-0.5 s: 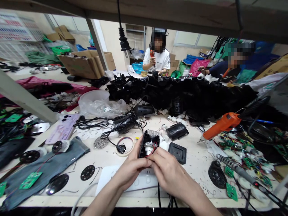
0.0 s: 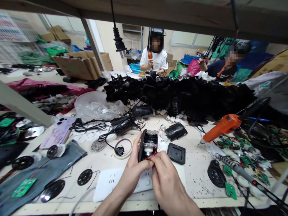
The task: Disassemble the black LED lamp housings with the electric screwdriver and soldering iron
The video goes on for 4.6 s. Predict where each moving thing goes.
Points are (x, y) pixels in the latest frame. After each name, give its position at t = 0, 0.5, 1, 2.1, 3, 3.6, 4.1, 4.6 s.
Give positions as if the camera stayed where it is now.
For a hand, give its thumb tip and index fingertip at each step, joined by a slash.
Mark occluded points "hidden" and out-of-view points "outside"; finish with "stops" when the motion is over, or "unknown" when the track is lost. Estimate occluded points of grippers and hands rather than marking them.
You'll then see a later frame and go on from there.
open black LED lamp housing with wired circuit board and cord: (148, 148) (140, 142) (150, 152) (154, 151) (153, 148) (151, 148) stops
left hand: (150, 161)/(143, 133) (144, 153)/(131, 132) (154, 163)/(142, 139) (160, 160)/(144, 139) (162, 159)/(152, 143) (156, 155)/(146, 140) (154, 156)/(145, 140) (154, 156)/(144, 140)
right hand: (157, 170)/(145, 160) (150, 180)/(152, 166) (168, 164)/(162, 163) (165, 165)/(160, 167) (160, 171)/(158, 159) (160, 166)/(155, 161) (160, 163)/(157, 164) (160, 165)/(156, 168)

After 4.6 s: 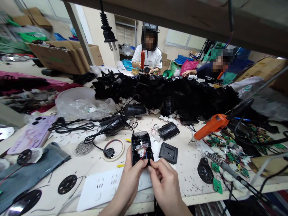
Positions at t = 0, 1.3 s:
left hand: (147, 158)/(136, 141) (146, 167)/(141, 149)
right hand: (153, 166)/(148, 170) (165, 134)/(174, 124)

